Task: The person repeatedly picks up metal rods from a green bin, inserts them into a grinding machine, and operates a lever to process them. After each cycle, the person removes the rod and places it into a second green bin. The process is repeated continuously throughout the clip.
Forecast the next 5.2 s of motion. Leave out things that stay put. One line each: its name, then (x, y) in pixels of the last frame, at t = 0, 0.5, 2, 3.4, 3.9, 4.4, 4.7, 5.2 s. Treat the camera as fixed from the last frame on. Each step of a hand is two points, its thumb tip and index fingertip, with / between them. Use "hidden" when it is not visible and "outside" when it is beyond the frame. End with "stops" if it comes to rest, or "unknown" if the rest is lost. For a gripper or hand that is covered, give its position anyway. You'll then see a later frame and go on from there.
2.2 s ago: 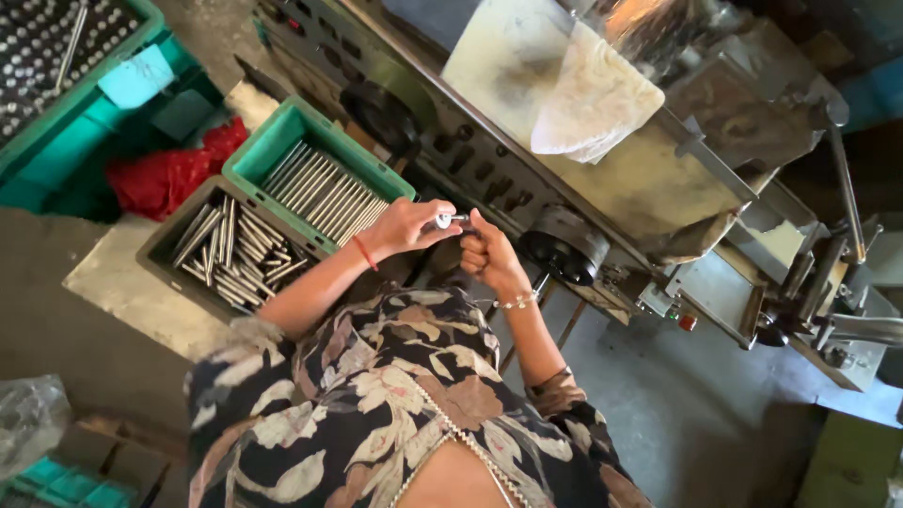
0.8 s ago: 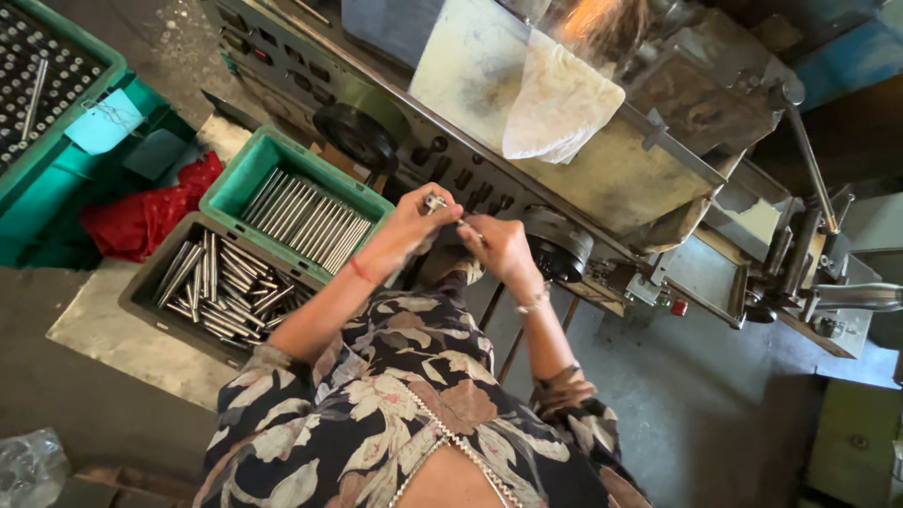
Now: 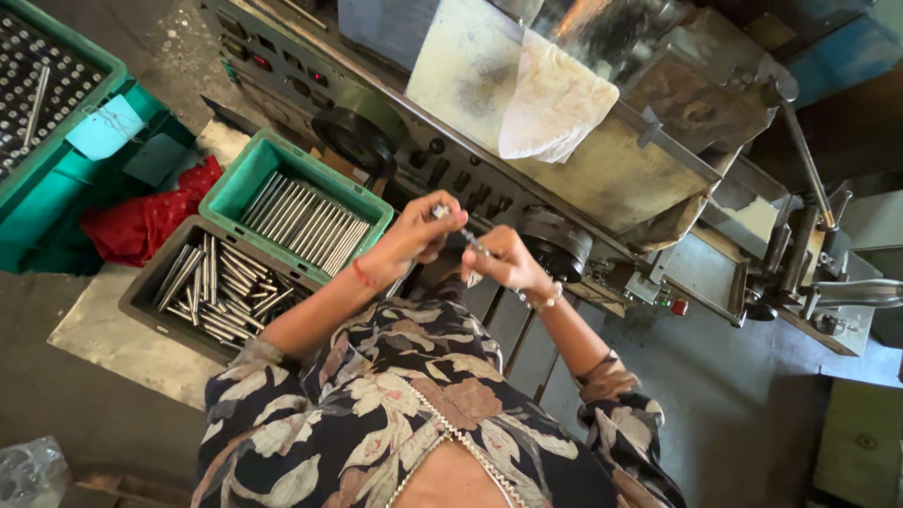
steel rod: (426, 237) (376, 264) (610, 17) (614, 15) outside outside outside outside
metal ring clamp with screw: (446, 216) (385, 214) hidden hidden outside outside stops
long metal machine lever: (806, 162) (806, 162) (813, 143) (802, 150) (800, 151) (799, 153) (799, 157) (791, 160)
left hand: (461, 215)/(452, 219) (374, 208)/(366, 226) outside outside outside outside outside outside
right hand: (465, 255)/(470, 275) (477, 245)/(481, 261) (850, 172)/(826, 200) (851, 183)/(828, 206) (859, 183)/(827, 204) (859, 183)/(825, 204) (850, 186)/(820, 210) (837, 194)/(815, 216)

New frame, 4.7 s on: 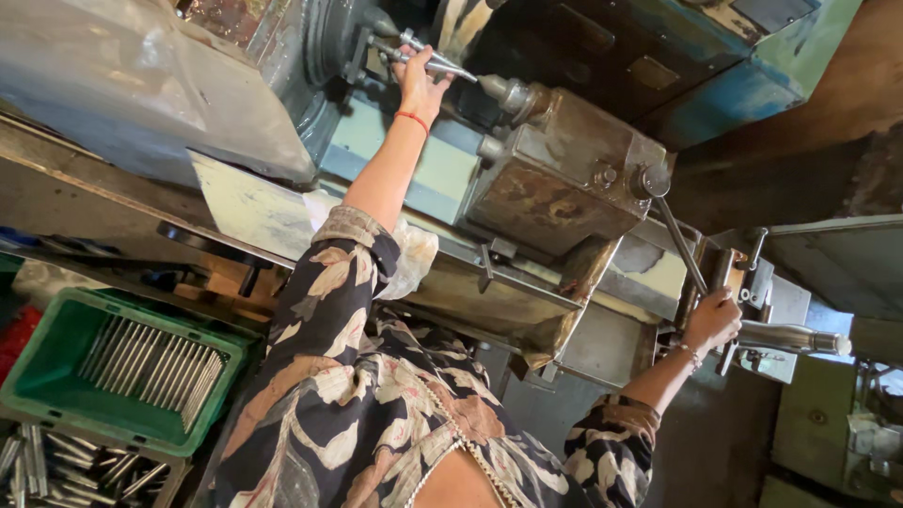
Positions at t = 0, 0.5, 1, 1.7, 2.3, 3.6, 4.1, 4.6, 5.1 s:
steel rod: (440, 59) (441, 59) (438, 55) (408, 89) hidden hidden hidden hidden hidden
steel rod: (422, 63) (421, 65) (414, 43) (246, 263) (148, 360) (188, 382) (194, 404) (197, 406) hidden
metal ring clamp with screw: (409, 38) (406, 37) (394, 49) (370, 70) hidden hidden hidden hidden hidden
metal ring clamp with screw: (388, 54) (387, 53) (382, 28) (242, 263) (136, 370) (118, 380) (268, 376) (300, 386) (251, 410)
long metal machine lever: (681, 246) (673, 249) (685, 264) stops
left hand: (431, 32)/(412, 26) (429, 30)/(410, 28) (428, 9)/(411, 14) (272, 258)/(253, 276) (162, 338)/(159, 371) (188, 392)/(178, 392) (187, 422)/(191, 412) (99, 500)/(98, 488) (74, 424)/(89, 405)
right hand: (733, 281)/(708, 301) (719, 293)/(702, 309) (632, 370)/(617, 379) (513, 363)/(498, 366) (194, 350)/(195, 367) (161, 390)/(168, 374) (295, 392)/(301, 378) (324, 400)/(327, 388) (278, 420)/(282, 405)

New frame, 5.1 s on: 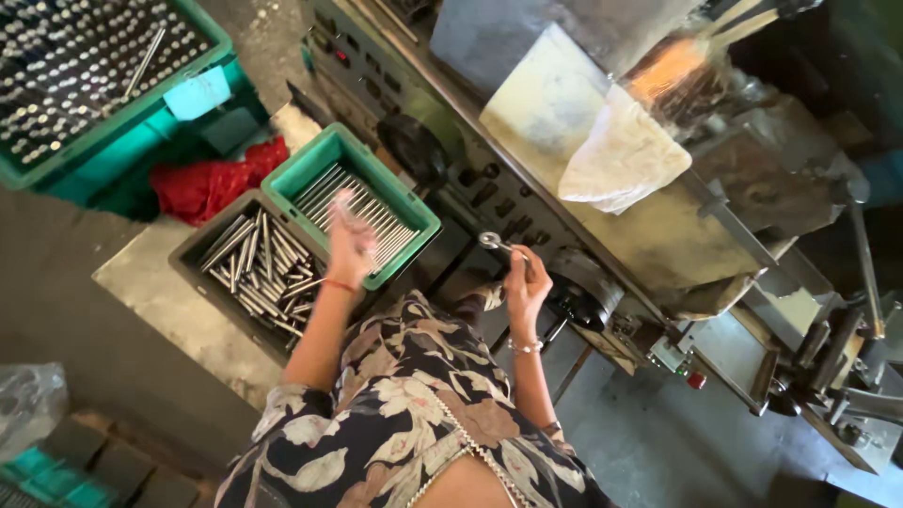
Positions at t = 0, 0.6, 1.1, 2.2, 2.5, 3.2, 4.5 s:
steel rod: (346, 219) (474, 254) (465, 227) (471, 256) (478, 268) (439, 280) (699, 88)
metal ring clamp with screw: (491, 241) (495, 224) (482, 217) (507, 230) (507, 235) (472, 240) hidden
left hand: (349, 204)/(359, 197) (498, 232)/(500, 217) (502, 230)/(492, 222) (519, 245)/(514, 242) (525, 248)/(515, 245) (477, 242)/(476, 245) (736, 37)/(720, 39)
right hand: (516, 254)/(513, 248) (529, 248)/(521, 241) (517, 242)/(507, 255) (505, 286)/(496, 285) (521, 289)/(513, 295) (487, 269)/(507, 288) outside/(896, 300)

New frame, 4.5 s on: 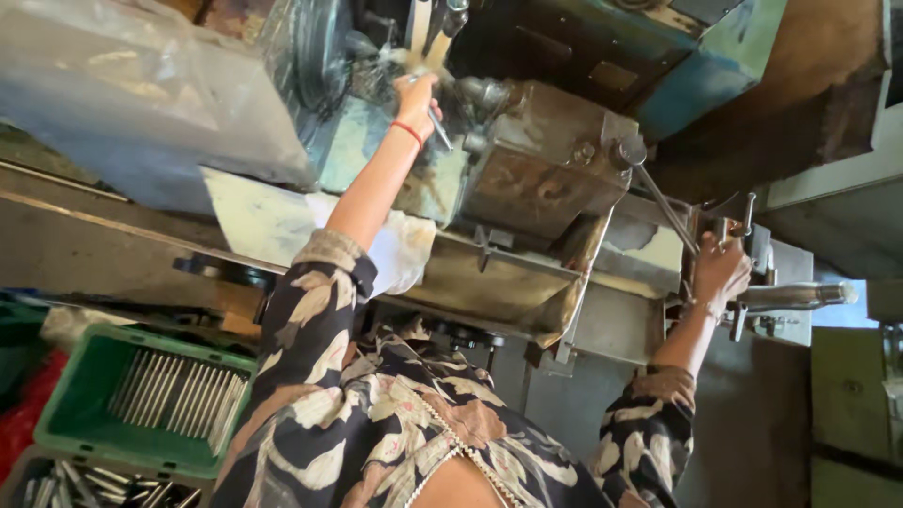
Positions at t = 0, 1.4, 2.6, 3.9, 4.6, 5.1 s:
steel rod: hidden hidden (434, 68) (408, 74) (302, 199) (170, 383)
steel rod: (435, 124) (426, 125) (450, 69) (423, 69) (416, 76) (416, 76)
metal ring clamp with screw: hidden hidden (407, 43) (373, 61) (302, 186) (175, 376)
metal ring clamp with screw: hidden hidden (425, 42) (386, 52) hidden hidden
long metal machine lever: (669, 213) (667, 208) (669, 207) (674, 221) (685, 231) (685, 231)
left hand: (437, 63)/(425, 69) (423, 58)/(417, 63) (450, 42)/(428, 33) (411, 42)/(389, 43) (331, 194)/(325, 215) (194, 356)/(193, 380)
right hand: (709, 224)/(714, 245) (721, 234)/(705, 256) (722, 232)/(709, 249) (682, 285)/(712, 285) (565, 358)/(551, 366) (226, 377)/(229, 388)

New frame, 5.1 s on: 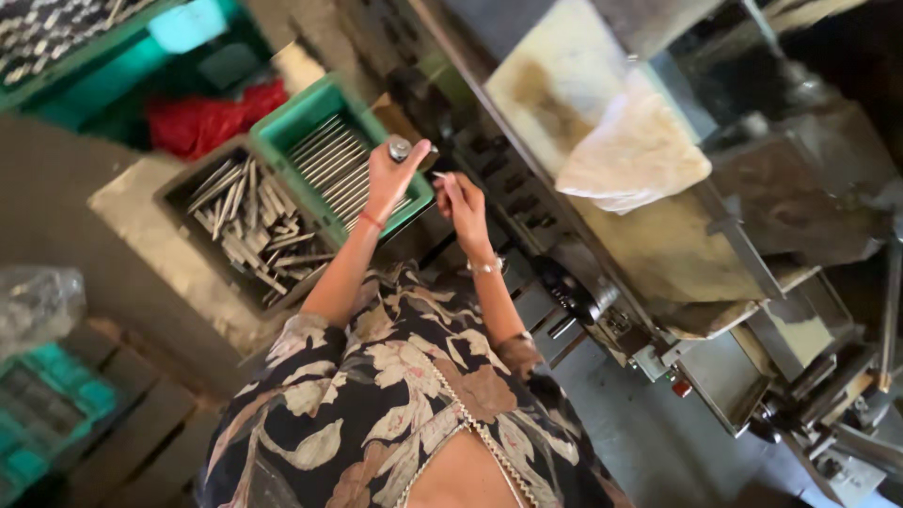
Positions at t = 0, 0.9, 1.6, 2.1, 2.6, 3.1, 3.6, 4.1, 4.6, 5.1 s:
steel rod: (398, 151) (353, 186) (340, 165) (378, 169) (374, 219) (373, 217) hidden hidden hidden hidden
steel rod: hidden hidden hidden hidden hidden hidden (340, 187) (425, 217) (418, 240) (386, 256)
metal ring clamp with screw: (402, 148) (359, 183) (344, 163) (384, 132) (471, 209) (496, 239) (452, 219) (441, 205) (438, 232) (426, 221)
left hand: (426, 143)/(409, 161) (384, 172)/(356, 190) (363, 141)/(352, 171) (387, 163)/(384, 168) (359, 209)/(361, 209) (249, 194)/(242, 196) (348, 193)/(349, 200) (435, 223)/(441, 184) (443, 247)/(439, 223) (446, 229)/(438, 228)
right hand: (448, 174)/(436, 185) (402, 173)/(394, 183) (375, 168)/(376, 161) (412, 152)/(417, 144) (489, 229)/(495, 221) (510, 257)/(516, 251) (469, 239)/(474, 230) (466, 228)/(466, 217) (477, 226)/(466, 250) (441, 250)/(463, 250)

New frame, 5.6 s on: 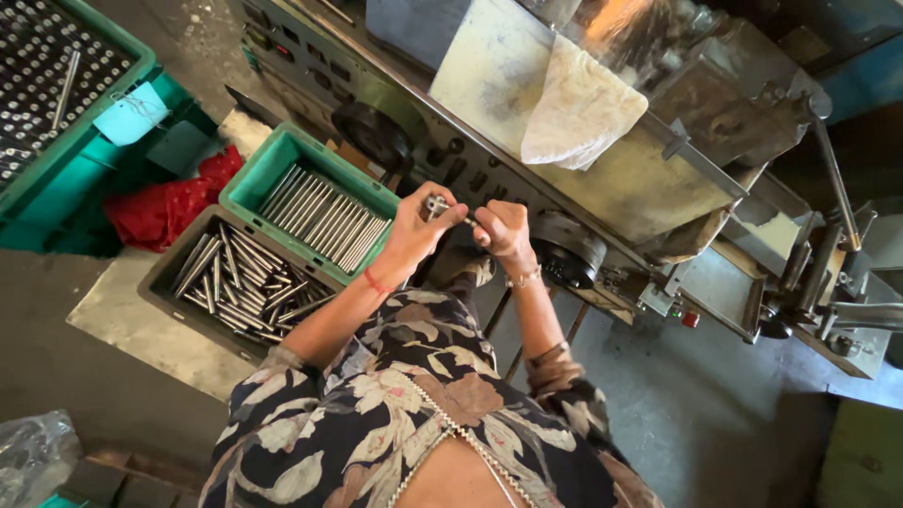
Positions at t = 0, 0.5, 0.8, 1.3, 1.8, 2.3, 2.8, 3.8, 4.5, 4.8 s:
steel rod: (427, 219) (426, 246) (428, 259) (443, 254) (432, 167) (633, 48) (642, 25) (638, 26) outside outside
metal ring clamp with screw: (439, 207) (454, 210) (458, 214) (471, 211) (444, 166) (668, 5) hidden hidden outside outside
long metal machine lever: (835, 181) (835, 181) (835, 181) (835, 181) (835, 181) (838, 152) (824, 173) stops
left hand: (464, 212)/(454, 212) (469, 218)/(461, 218) (475, 218)/(464, 224) (483, 217)/(476, 220) (458, 170)/(450, 151) outside outside outside outside outside
right hand: (466, 229)/(479, 217) (471, 271)/(473, 270) (483, 260)/(488, 274) (485, 256)/(512, 261) (591, 193)/(615, 212) (874, 168)/(863, 184) (872, 192)/(849, 221) (873, 202)/(848, 223) (882, 198)/(855, 220) (884, 200)/(853, 220)

